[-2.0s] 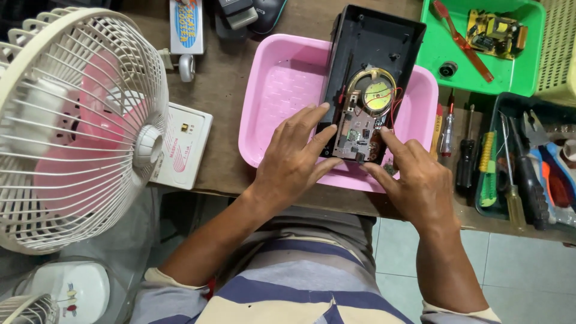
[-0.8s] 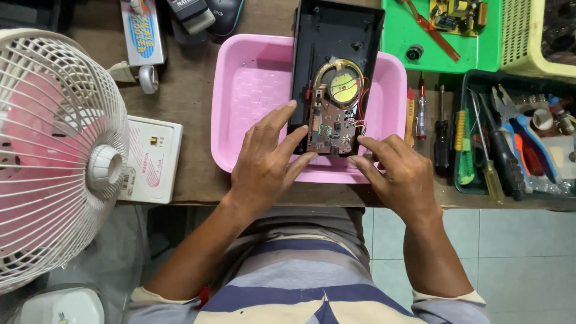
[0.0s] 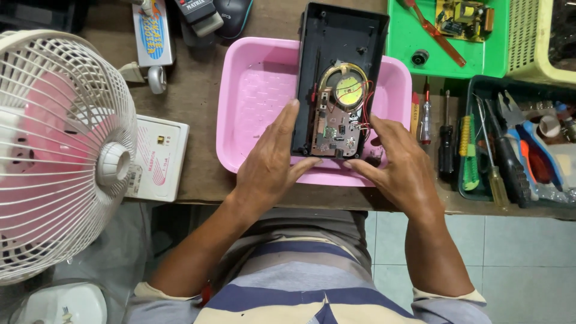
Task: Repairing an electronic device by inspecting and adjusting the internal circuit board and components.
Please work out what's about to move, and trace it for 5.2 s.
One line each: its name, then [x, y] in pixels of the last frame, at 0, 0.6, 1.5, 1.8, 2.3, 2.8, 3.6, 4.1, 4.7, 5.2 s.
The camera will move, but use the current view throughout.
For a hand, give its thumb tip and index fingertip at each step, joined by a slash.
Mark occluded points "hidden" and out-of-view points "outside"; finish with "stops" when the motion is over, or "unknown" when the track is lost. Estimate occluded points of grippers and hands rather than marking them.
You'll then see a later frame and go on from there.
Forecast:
left hand: [320, 160]/[299, 101] [321, 158]/[302, 102] [320, 157]/[303, 104] [319, 159]/[306, 109] [326, 167]/[301, 108] [324, 161]/[302, 109] [317, 150]/[300, 111] stops
right hand: [348, 164]/[372, 115] [354, 160]/[376, 110] [362, 165]/[377, 120] [388, 140]/[386, 121] [387, 103]/[384, 86] [375, 113]/[384, 104] [380, 107]/[379, 101] stops

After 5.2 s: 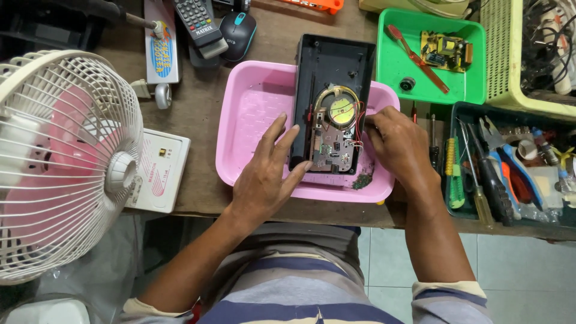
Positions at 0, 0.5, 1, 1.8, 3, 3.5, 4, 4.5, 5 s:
left hand: [309, 164]/[298, 128] [265, 137]/[269, 164] [241, 122]/[257, 131] [367, 213]/[384, 119] [386, 257]/[393, 215] [323, 180]/[308, 127] [318, 173]/[309, 137] stops
right hand: [368, 128]/[366, 121] [367, 126]/[368, 119] [373, 127]/[376, 127] [336, 318]/[353, 225] [443, 154]/[453, 103] [344, 181]/[375, 134] [340, 174]/[358, 135] [342, 176]/[363, 153] [341, 175]/[355, 134]

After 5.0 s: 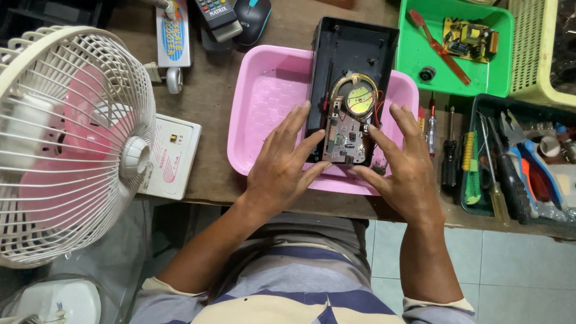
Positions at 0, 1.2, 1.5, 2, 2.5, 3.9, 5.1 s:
left hand: [330, 163]/[323, 132] [330, 162]/[326, 125] [330, 162]/[323, 124] [330, 161]/[319, 121] [331, 162]/[319, 121] [334, 110]/[341, 104] [337, 109]/[340, 105]
right hand: [354, 168]/[371, 126] [359, 162]/[367, 127] [359, 162]/[367, 127] [359, 165]/[368, 130] [377, 157]/[383, 142] [364, 165]/[373, 151] [360, 163]/[370, 151]

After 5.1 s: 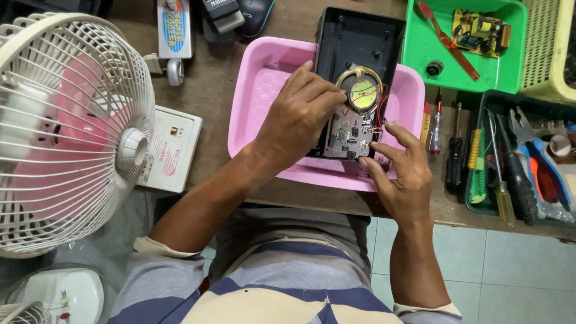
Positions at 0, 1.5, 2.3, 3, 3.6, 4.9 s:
left hand: [340, 103]/[343, 99] [338, 114]/[340, 101] [340, 111]/[341, 100] [339, 105]/[343, 99] [298, 113]/[279, 129] [288, 121]/[290, 121]
right hand: [362, 158]/[373, 147] [363, 159]/[374, 145] [363, 158]/[373, 144] [364, 159]/[374, 145] [445, 136]/[449, 129] [441, 128]/[453, 128]

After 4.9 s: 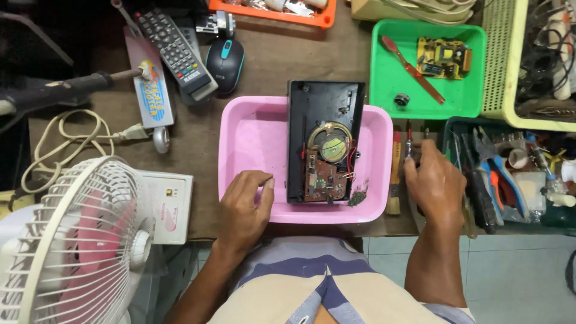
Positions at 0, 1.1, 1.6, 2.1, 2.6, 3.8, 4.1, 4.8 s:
clear and red tester screwdriver: [409, 147] [431, 175] [411, 154] [393, 147] [391, 147] [408, 158] [404, 176] [394, 172]
left hand: [270, 181]/[272, 180] [297, 208]/[281, 163] stops
right hand: [409, 159]/[420, 157] [452, 171]/[455, 153] [457, 127]/[433, 149] [426, 123]/[409, 141] [421, 122]/[404, 142] [456, 138]/[436, 152] [453, 168]/[435, 180] [440, 169]/[425, 179]

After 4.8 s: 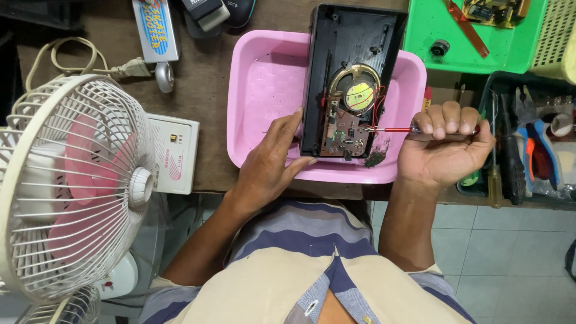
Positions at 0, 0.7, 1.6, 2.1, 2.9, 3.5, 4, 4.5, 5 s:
clear and red tester screwdriver: [423, 130] [422, 131] [445, 160] [438, 166] [473, 136] [458, 111] [453, 96] [443, 87] [438, 85]
left hand: [314, 162]/[300, 111] [315, 161]/[300, 110] [310, 161]/[294, 110] [268, 147]/[260, 163] [303, 137]/[295, 115] [335, 160]/[319, 105] [334, 155]/[317, 103] stops
right hand: [483, 125]/[463, 135] [483, 124]/[464, 135] [506, 144]/[477, 148] [471, 158]/[471, 151] [508, 131]/[511, 118] [523, 114]/[503, 112] [527, 103]/[497, 98] [512, 90]/[488, 86] [505, 87]/[483, 83]

